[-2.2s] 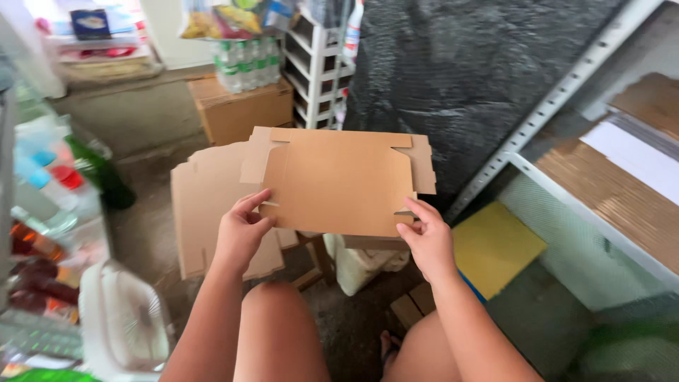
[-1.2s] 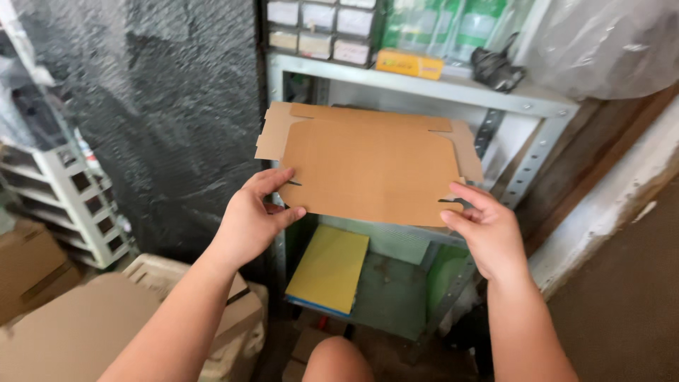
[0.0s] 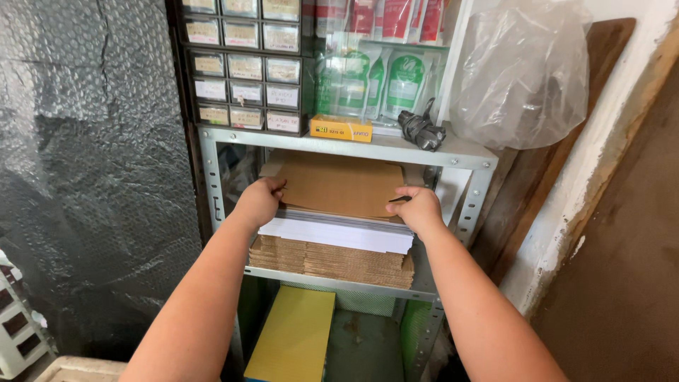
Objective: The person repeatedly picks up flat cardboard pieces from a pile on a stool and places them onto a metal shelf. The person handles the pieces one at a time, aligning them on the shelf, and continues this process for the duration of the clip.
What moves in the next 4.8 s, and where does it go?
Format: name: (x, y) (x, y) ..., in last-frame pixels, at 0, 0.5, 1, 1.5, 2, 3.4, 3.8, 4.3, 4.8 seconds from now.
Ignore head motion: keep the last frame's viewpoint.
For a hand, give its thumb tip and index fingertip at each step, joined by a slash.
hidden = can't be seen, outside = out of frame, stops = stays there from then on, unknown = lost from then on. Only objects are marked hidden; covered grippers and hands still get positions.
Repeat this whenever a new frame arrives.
left hand: (282, 196)/(284, 187) (287, 200)/(285, 191) (290, 201)/(285, 192) (290, 203)/(280, 201) (292, 214)/(291, 213) (287, 250)/(303, 208) (281, 269)/(296, 226) outside/(140, 347) outside
right hand: (388, 207)/(397, 191) (387, 214)/(396, 201) (389, 213)/(395, 200) (387, 211)/(379, 210) (378, 219)/(377, 219) (375, 225)/(376, 218) (370, 231)/(372, 216) (292, 260)/(288, 258) (170, 329)/(164, 329)

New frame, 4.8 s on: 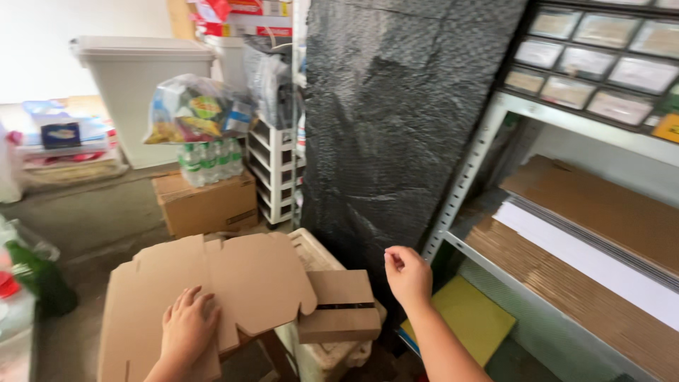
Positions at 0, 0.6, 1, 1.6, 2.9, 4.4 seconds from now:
left hand: (219, 310)/(212, 296) (213, 309)/(210, 299) (213, 308)/(212, 297) (206, 312)/(214, 299) (206, 317)/(222, 305) (210, 318)/(224, 305)
right hand: (390, 255)/(386, 253) (271, 293)/(274, 277) (244, 305)/(248, 288) (243, 305)/(249, 289) (295, 297)/(311, 290) (321, 287)/(322, 282)

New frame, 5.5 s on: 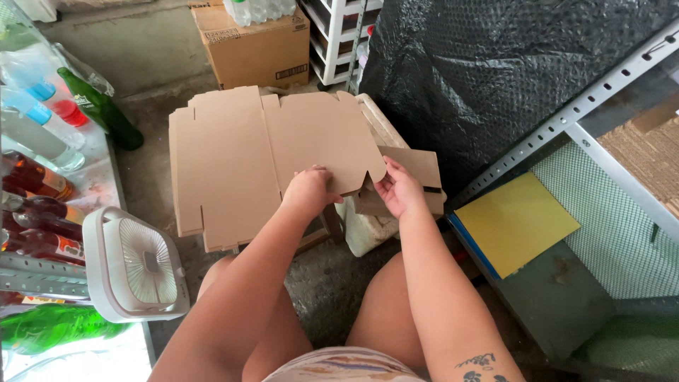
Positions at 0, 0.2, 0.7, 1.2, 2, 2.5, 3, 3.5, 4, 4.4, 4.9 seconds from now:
flat brown cardboard box blank: (271, 157) (269, 155) (270, 155) (270, 156) (265, 150) (209, 152) (217, 166) (215, 163) (213, 151) (227, 121) (268, 126)
left hand: (338, 201)/(332, 179) (336, 199)/(331, 182) (341, 185)/(336, 179) (340, 190)/(335, 180) (190, 187)/(169, 179) (97, 180)/(145, 174) (152, 192)/(152, 184) (157, 198)/(151, 182) (140, 182)/(147, 180) (154, 175)/(171, 174) (234, 177)/(230, 167)
right hand: (388, 163)/(385, 156) (387, 163)/(385, 156) (388, 162)/(386, 158) (380, 156)/(375, 167) (352, 131)/(362, 122) (220, 191)/(228, 148) (261, 173)/(280, 162) (258, 169)/(270, 153) (268, 163)/(276, 148) (267, 154)/(281, 142) (259, 153)/(278, 146)

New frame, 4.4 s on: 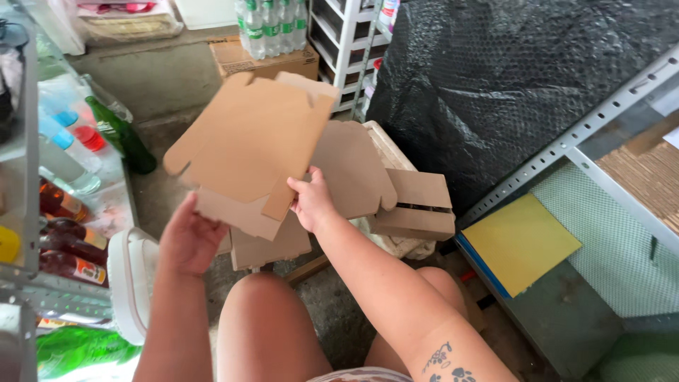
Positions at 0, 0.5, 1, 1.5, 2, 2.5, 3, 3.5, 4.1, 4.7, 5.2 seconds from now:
flat brown cardboard box blank: (255, 146) (295, 151) (284, 144) (276, 152) (281, 160) (300, 150) (396, 153) (575, 206) outside outside outside
left hand: (192, 196)/(207, 195) (266, 198)/(260, 188) (250, 191)/(239, 184) (224, 192)/(219, 187) (219, 197)/(210, 195) (235, 190)/(225, 184) (305, 177)/(304, 170) (434, 191)/(429, 182) outside/(675, 155) outside outside
right hand: (290, 177)/(301, 166) (285, 176)/(299, 169) (299, 179)/(306, 179) (343, 175)/(343, 180) (351, 184)/(356, 181) (376, 185)/(383, 174) (470, 209)/(483, 195) (648, 320)/outside outside outside outside

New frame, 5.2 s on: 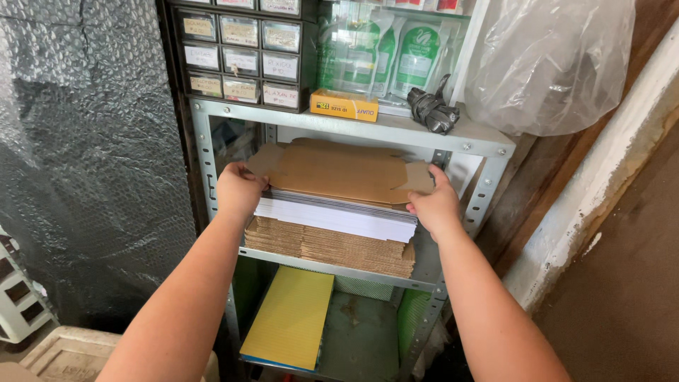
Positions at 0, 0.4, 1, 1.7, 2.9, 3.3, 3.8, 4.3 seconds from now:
left hand: (268, 180)/(252, 170) (268, 184)/(249, 172) (265, 187)/(249, 182) (240, 201)/(225, 187) outside outside outside outside
right hand: (413, 193)/(430, 170) (412, 196)/(409, 192) (407, 200)/(424, 191) (365, 214)/(381, 199) outside outside outside outside

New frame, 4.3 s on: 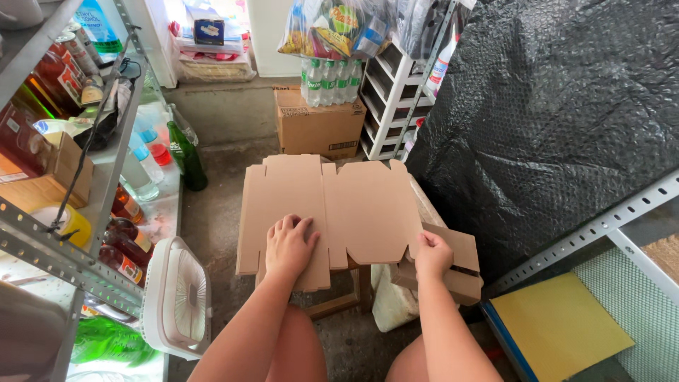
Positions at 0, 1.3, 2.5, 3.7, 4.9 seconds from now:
flat brown cardboard box blank: (327, 215) (328, 215) (329, 215) (300, 216) (282, 219)
left hand: (318, 235)/(310, 223) (319, 235)/(311, 222) (320, 235)/(311, 222) (224, 198)/(226, 199) (247, 238)/(226, 225)
right hand: (418, 235)/(422, 232) (383, 228)/(407, 229) (388, 229)/(409, 233) (303, 248)/(320, 206) (324, 233)/(333, 226)

